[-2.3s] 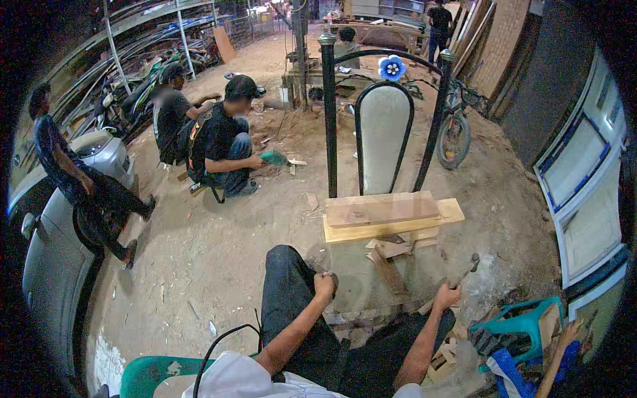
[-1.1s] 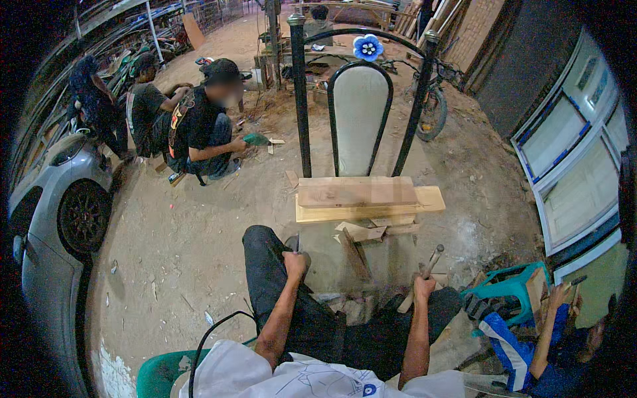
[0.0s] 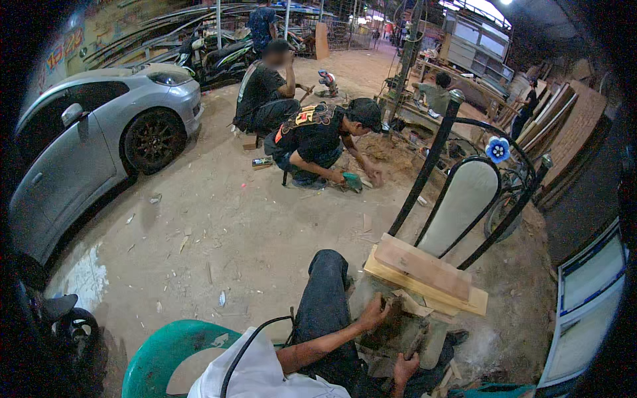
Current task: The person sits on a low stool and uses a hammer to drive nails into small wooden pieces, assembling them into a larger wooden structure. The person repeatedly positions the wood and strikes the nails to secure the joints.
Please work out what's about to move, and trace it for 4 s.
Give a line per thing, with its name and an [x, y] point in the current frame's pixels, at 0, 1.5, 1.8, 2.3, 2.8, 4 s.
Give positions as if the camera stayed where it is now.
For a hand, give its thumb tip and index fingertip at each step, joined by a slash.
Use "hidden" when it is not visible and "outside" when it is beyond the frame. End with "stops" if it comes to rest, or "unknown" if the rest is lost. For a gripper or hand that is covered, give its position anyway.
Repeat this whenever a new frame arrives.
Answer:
hammer with wooden handle: [413, 343] [408, 348] [408, 346] [408, 348] [407, 342] [399, 338]
small metal pliers: [386, 302] [389, 312] [385, 311] [387, 312] [381, 310] [388, 318]
brown mitred wooden strip: [392, 318] [411, 325] [409, 323] [411, 322] [408, 321] [415, 309]
left hand: [389, 302]/[383, 300] [392, 313]/[397, 312] [384, 312]/[389, 308] [387, 311]/[388, 307] [379, 316]/[383, 308] [387, 322]/[392, 314]
right hand: [402, 351]/[409, 351] [397, 348]/[399, 350] [396, 346]/[399, 348] [398, 346]/[400, 350] [400, 349]/[401, 351] [399, 346]/[392, 352]

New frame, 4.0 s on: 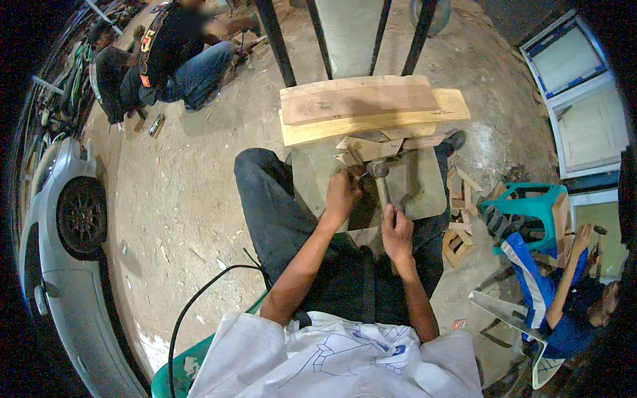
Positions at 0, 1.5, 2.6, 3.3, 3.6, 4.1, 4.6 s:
hammer with wooden handle: [383, 195] [382, 196] [386, 199] [376, 203] [372, 202] [378, 195] [376, 198]
left hand: [358, 183]/[357, 171] [354, 184]/[353, 178] [352, 179]/[350, 179] stops
right hand: [389, 206]/[387, 215] [384, 206]/[386, 209] [382, 210]/[383, 213] [376, 210]/[378, 215] [371, 220]/[376, 218] [378, 210]/[378, 214] [379, 210]/[381, 212]

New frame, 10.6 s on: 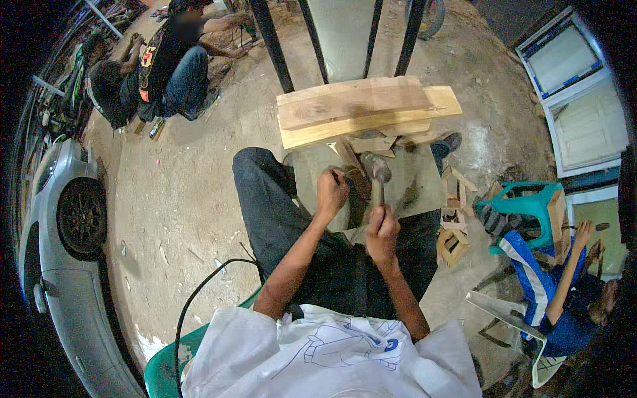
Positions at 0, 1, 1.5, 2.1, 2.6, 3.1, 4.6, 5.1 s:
hammer with wooden handle: [378, 193] [376, 192] [362, 193] [371, 197] [375, 187] [383, 194] stops
small metal pliers: [340, 175] [342, 173] [338, 176] [340, 176] [341, 176] [343, 175] [337, 161] [339, 164]
left hand: [343, 181]/[341, 180] [341, 180]/[340, 175] [340, 179]/[338, 176] [340, 174]/[339, 176] [337, 174]/[337, 174] [342, 174]/[342, 172] [343, 161]/[344, 156] [343, 160]/[346, 156]
right hand: [375, 209]/[374, 215] [374, 207]/[370, 216] [367, 207]/[369, 211] [372, 209]/[371, 213] [374, 201]/[372, 212] [378, 206]/[376, 212] [382, 194]/[374, 208] [380, 194]/[375, 206]

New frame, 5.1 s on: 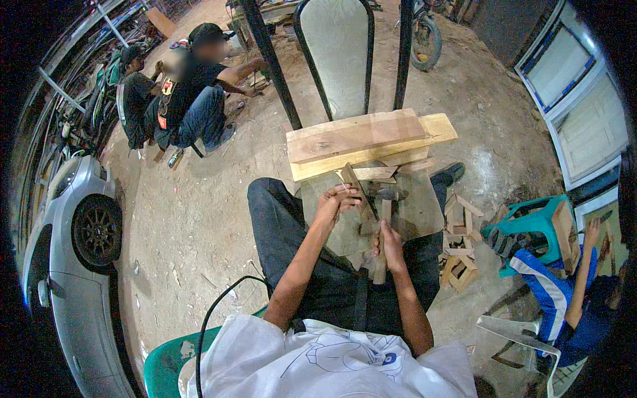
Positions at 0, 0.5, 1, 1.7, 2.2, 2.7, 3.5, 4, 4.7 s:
hammer with wooden handle: [385, 221] [396, 220] [396, 220] [396, 220] [396, 220] [396, 220] [396, 220] [396, 220] [407, 213]
small metal pliers: [343, 194] [346, 196] [371, 223] [372, 226] [373, 225] [349, 190] [333, 186] hidden hidden
brown mitred wooden strip: [357, 192] [361, 191] [359, 192] [359, 193] [358, 192] [364, 202] [356, 223] stops
pale mitred wooden strip: [374, 173] [374, 173] [374, 173] [374, 173] [374, 173] [368, 165] [346, 182] [352, 185] [360, 191]
left hand: [347, 190]/[350, 187] [347, 189]/[348, 186] [383, 228]/[383, 228] [382, 231]/[379, 229] [376, 226]/[376, 217] [348, 203]/[361, 190] [337, 181]/[335, 178] [371, 182]/[377, 167] [359, 173]/[350, 168]
right hand: [382, 222]/[378, 233] [390, 223]/[398, 227] [387, 229]/[390, 224] [388, 231]/[390, 230] [390, 230]/[391, 228] [404, 226]/[403, 224] [401, 226]/[401, 225] [379, 242]/[380, 238] [406, 227]/[407, 225]

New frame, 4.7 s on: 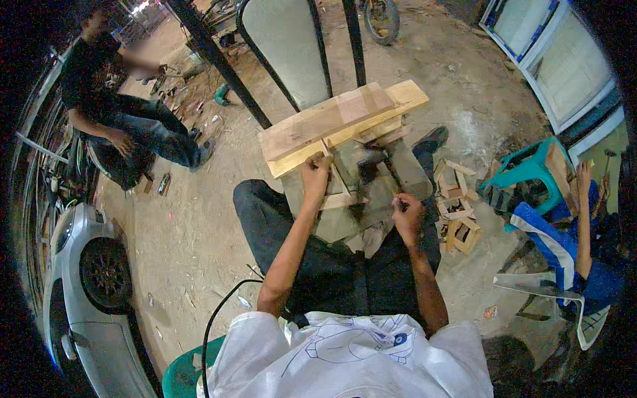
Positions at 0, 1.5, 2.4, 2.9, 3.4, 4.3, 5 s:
pale mitred wooden strip: [336, 174] [344, 176] [344, 184] [342, 181] [344, 183] [343, 183] hidden
left hand: [333, 157]/[325, 155] [331, 182]/[318, 172] [334, 183]/[327, 172] [336, 179]/[335, 169] [335, 179]/[330, 172] stops
right hand: [394, 201]/[395, 199] [367, 195]/[369, 191] [357, 189]/[359, 185] [351, 187]/[352, 184] [346, 180]/[347, 176] [348, 180]/[349, 177] [346, 181]/[343, 176]

